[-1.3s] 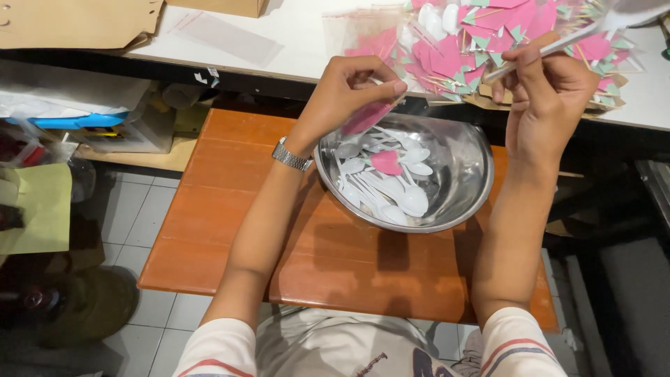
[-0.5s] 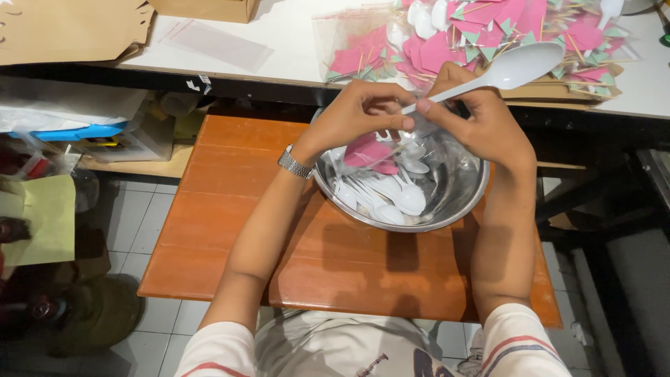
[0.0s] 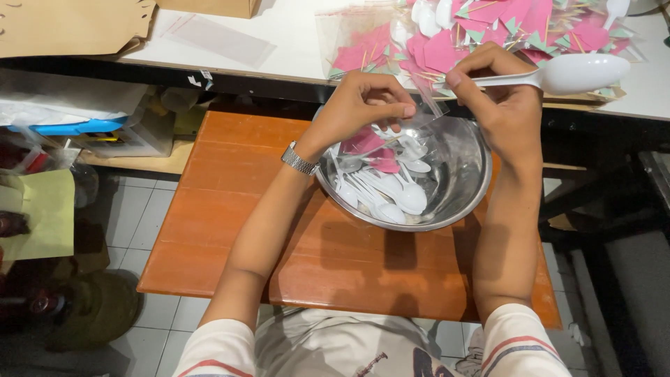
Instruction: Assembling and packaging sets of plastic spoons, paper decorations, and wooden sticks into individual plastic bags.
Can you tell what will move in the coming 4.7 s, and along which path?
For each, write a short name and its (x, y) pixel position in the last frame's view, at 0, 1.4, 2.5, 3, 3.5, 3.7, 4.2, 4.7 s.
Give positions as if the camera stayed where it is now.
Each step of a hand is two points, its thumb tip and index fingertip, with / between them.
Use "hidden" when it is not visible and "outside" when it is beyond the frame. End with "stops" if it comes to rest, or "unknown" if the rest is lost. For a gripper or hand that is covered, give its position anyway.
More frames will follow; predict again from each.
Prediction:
clear bag with pink decoration: (377, 134) (371, 140) (375, 138) (386, 138) (341, 121) (327, 110) (309, 99) (311, 101)
white plastic spoon: (544, 78) (512, 77) (469, 70) (410, 96) (352, 112) (335, 98) (315, 84) (318, 86)
packed bag with spoon and pink decoration: (385, 164) (385, 164) (385, 164) (385, 164) (385, 164) (382, 163) (456, 62) (514, 8)
left hand: (416, 111)/(412, 114) (410, 120)/(411, 109) (409, 109)/(406, 109) (410, 106)/(406, 121) (372, 71)/(374, 69) (351, 53)/(351, 51) (319, 32)/(324, 32) (321, 34)/(328, 33)
right hand: (448, 73)/(459, 76) (438, 98)/(453, 87) (475, 55)/(481, 25) (403, 78)/(421, 66) (394, 127)/(396, 136) (400, 163)/(389, 161) (479, 66)/(480, 49) outside

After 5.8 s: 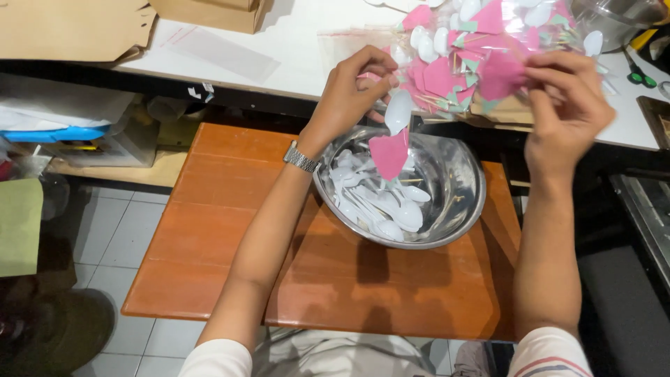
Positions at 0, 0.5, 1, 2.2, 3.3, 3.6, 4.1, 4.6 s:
clear bag with pink decoration: (393, 138) (479, 16) hidden hidden hidden hidden hidden hidden
white plastic spoon: (397, 119) (480, 2) hidden hidden hidden hidden hidden hidden
clear bag with pink decoration: (505, 71) (600, 80) (299, 35) (335, 84) (379, 134) (386, 135) (390, 117) hidden
white plastic spoon: hidden outside outside hidden (512, 59) (473, 72) (431, 89) hidden
left hand: (399, 77)/(395, 69) outside outside (360, 50)/(351, 46) (412, 113)/(408, 102) (412, 114)/(414, 105) (401, 88)/(401, 70) (344, 68)/(331, 64)
right hand: (536, 81)/(532, 72) (613, 94)/(621, 90) outside unknown

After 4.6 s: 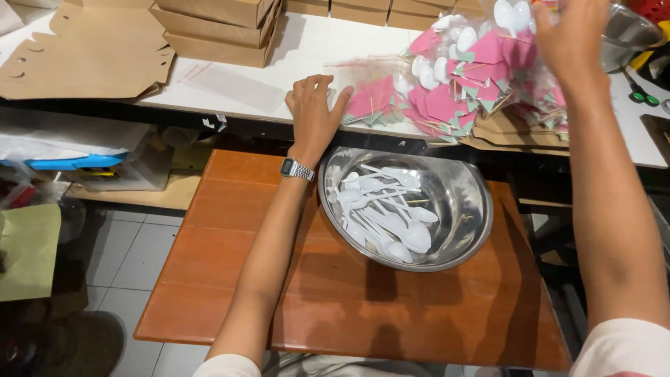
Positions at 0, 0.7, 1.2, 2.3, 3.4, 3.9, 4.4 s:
clear bag with pink decoration: hidden (360, 96) (324, 96) (338, 136) (391, 161) (393, 176) (392, 172)
white plastic spoon: hidden hidden hidden (499, 165) (523, 121) (467, 123) (396, 144)
left hand: (348, 90)/(336, 87) (339, 76)/(339, 122) (321, 84)/(319, 65) (348, 76)/(353, 61) (427, 137)/(417, 124) (428, 147)/(429, 133) (406, 114)/(396, 101)

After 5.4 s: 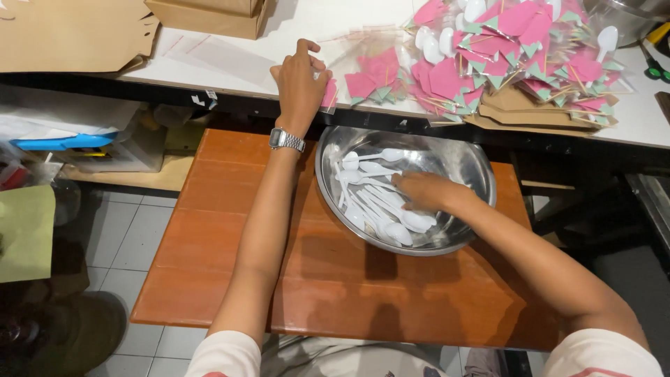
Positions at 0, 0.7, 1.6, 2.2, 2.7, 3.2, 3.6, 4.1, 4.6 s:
clear bag with pink decoration: (328, 88) (341, 103) (405, 133) (408, 116) (417, 141) (396, 124) (453, 67) hidden hidden
white plastic spoon: hidden (469, 116) (402, 76) (566, 91) (489, 98) (412, 82) (456, 11) hidden hidden
left hand: (326, 71)/(319, 53) (355, 57)/(353, 59) (426, 86)/(427, 78) (427, 111)/(419, 105) (435, 134)/(432, 130) (409, 102)/(417, 83) (364, 59)/(353, 49) (320, 76)/(323, 73) (330, 50)/(325, 23)
right hand: (403, 209)/(402, 192) (508, 78)/(512, 78) (411, 119)/(422, 80) (591, 87)/(581, 92) (507, 93)/(535, 78) (426, 119)/(477, 46) (457, 53)/(472, 14) (390, 167)/(391, 160) (388, 187)/(382, 174)

